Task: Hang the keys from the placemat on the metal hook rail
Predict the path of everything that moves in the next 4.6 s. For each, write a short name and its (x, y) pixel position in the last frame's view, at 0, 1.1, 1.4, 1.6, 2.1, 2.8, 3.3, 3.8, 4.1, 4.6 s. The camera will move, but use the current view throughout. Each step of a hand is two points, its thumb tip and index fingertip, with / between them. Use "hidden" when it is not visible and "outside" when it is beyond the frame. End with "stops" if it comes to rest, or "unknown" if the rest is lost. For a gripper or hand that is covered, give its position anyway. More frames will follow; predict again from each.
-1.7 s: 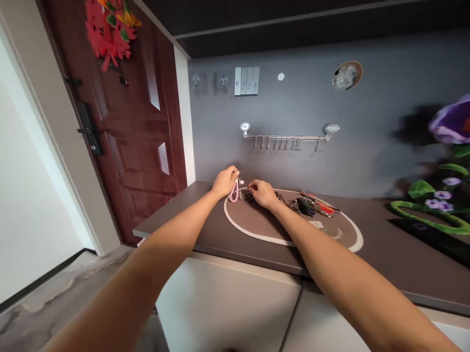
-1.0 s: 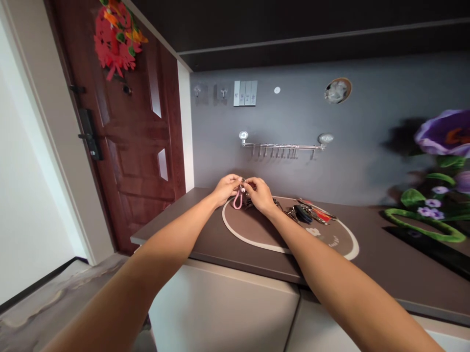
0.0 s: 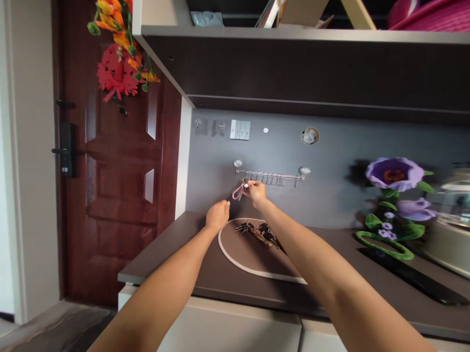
left hand: (228, 203)/(228, 210) (233, 207)/(232, 212) (235, 212)/(236, 213) (237, 217)/(239, 216) (240, 230)/(236, 230) (234, 224)/(231, 227) (228, 211)/(228, 215) (228, 204)/(228, 207) (230, 203)/(229, 205) (233, 204)/(232, 206)
right hand: (248, 182)/(247, 183) (248, 187)/(246, 188) (254, 192)/(250, 187) (254, 199)/(251, 193) (254, 218)/(249, 216) (252, 219)/(247, 217) (252, 219)/(247, 217) (250, 218)/(246, 217) (248, 213)/(244, 212) (243, 211)/(239, 211)

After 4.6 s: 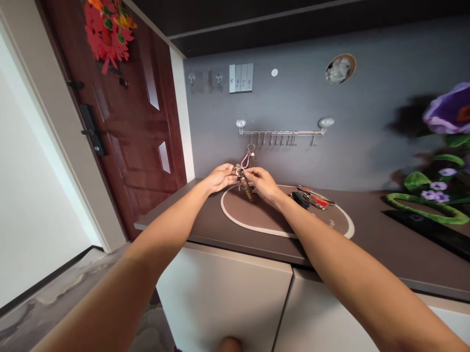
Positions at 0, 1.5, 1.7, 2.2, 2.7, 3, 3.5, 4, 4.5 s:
key bunch with brown patterned strap: (245, 183) (259, 177) (259, 165) (258, 156) (258, 161) stops
left hand: (235, 168)/(234, 169) (245, 177)/(245, 183) (245, 177)/(245, 184) (243, 176)/(244, 182) (243, 176)/(244, 182) (241, 175)/(243, 181) (241, 178)/(244, 179) (248, 183)/(250, 184) (249, 189)/(248, 190)
right hand: (245, 173)/(242, 174) (261, 159)/(262, 162) (263, 151)/(263, 153) (261, 144)/(260, 142) (260, 148)/(259, 147) (260, 150)/(259, 150) (263, 158)/(264, 153) (264, 180)/(261, 178) (259, 185)/(256, 185)

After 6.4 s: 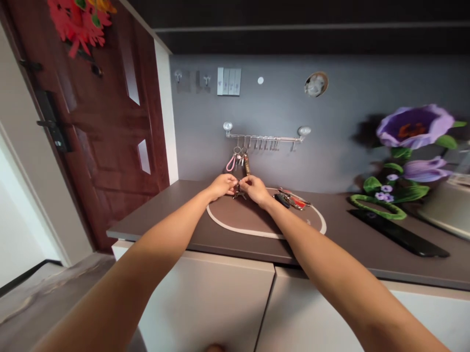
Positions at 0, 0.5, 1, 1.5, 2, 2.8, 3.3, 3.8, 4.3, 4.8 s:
small key on ring: (239, 190) (244, 179) (250, 153) stops
left hand: (237, 182)/(237, 184) (234, 178)/(237, 183) (231, 178)/(234, 182) (232, 178)/(234, 183) (232, 179)/(234, 183) (231, 183)/(234, 181) (230, 189)/(234, 186) (230, 191)/(233, 190) (229, 191)/(229, 193) (228, 182)/(227, 188)
right hand: (241, 182)/(241, 184) (247, 173)/(248, 176) (255, 147)/(253, 149) (253, 147)/(250, 149) unknown

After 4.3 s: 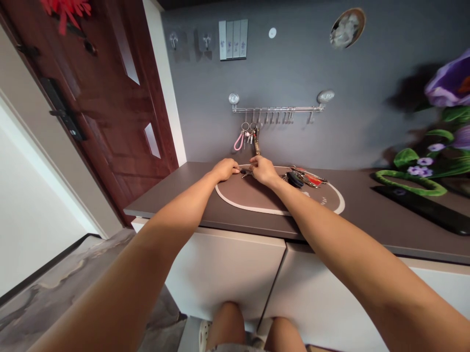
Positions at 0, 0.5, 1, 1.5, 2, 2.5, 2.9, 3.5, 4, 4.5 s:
black-headed key on ring: (244, 171) (241, 169) (242, 164) (243, 165) (248, 162) (258, 150) (267, 127) stops
left hand: (239, 171)/(239, 173) (238, 162)/(237, 168) (240, 156)/(240, 164) (242, 157)/(242, 163) (247, 158)/(246, 164) (243, 159)/(247, 164) (244, 161)/(247, 166) (244, 161)/(247, 167) (245, 163)/(248, 166) (246, 168)/(249, 167)
right hand: (252, 166)/(249, 161) (247, 166)/(246, 163) (249, 164)/(242, 159) (247, 161)/(246, 161) (252, 158)/(249, 159) (262, 146)/(260, 149) (272, 122)/(269, 123) (272, 124)/(270, 124) (270, 129)/(269, 125) (265, 150)/(263, 147)

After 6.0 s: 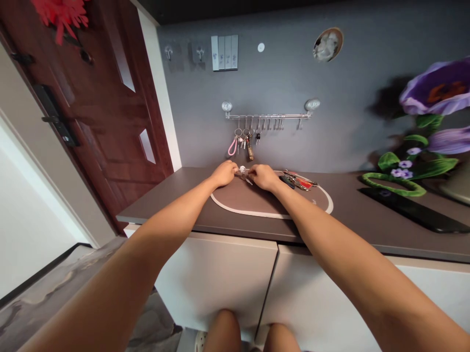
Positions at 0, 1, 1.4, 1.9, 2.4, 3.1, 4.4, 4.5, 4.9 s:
silver keys on ring: (243, 173) (245, 160) (246, 160) (250, 162) (257, 160) (267, 138) stops
left hand: (236, 168)/(237, 173) (238, 159)/(241, 164) (237, 159)/(240, 164) (244, 164)/(245, 168) (249, 168)/(250, 172) (248, 166)/(249, 172) (243, 167)/(246, 167) (245, 166)/(246, 164) (251, 160)/(254, 160)
right hand: (250, 175)/(248, 176) (248, 165)/(247, 165) (252, 159)/(250, 161) (253, 156)/(254, 157) (261, 150)/(260, 155) (270, 125)/(270, 129) (270, 141)/(271, 137) (271, 143)/(271, 139) (277, 155)/(275, 152)

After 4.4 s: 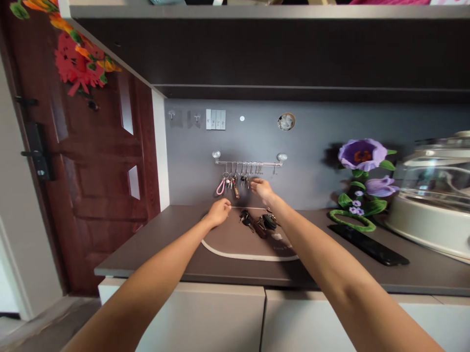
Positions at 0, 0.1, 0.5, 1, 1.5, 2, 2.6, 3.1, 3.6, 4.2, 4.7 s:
small black key fob: (244, 216) (244, 216) (244, 216) (244, 216) (243, 215) (242, 212) (246, 205) (254, 202) (254, 199) (254, 179) (253, 180)
left hand: (229, 207)/(231, 206) (231, 206)/(231, 203) (236, 199)/(238, 199) (242, 207)/(244, 209) (241, 209)/(243, 211) (240, 204)/(241, 207) (244, 197)/(246, 199) (251, 195)/(253, 196) (248, 190)/(251, 193) (242, 195)/(243, 198) (241, 196)/(243, 198)
right hand: (251, 184)/(252, 180) (252, 185)/(252, 182) (258, 196)/(256, 193) (257, 203)/(256, 205) (258, 206)/(258, 207) (257, 207)/(258, 209) (254, 203)/(253, 202) (254, 196)/(254, 198) (254, 195)/(255, 197) (257, 173)/(256, 175) (255, 173)/(253, 175)

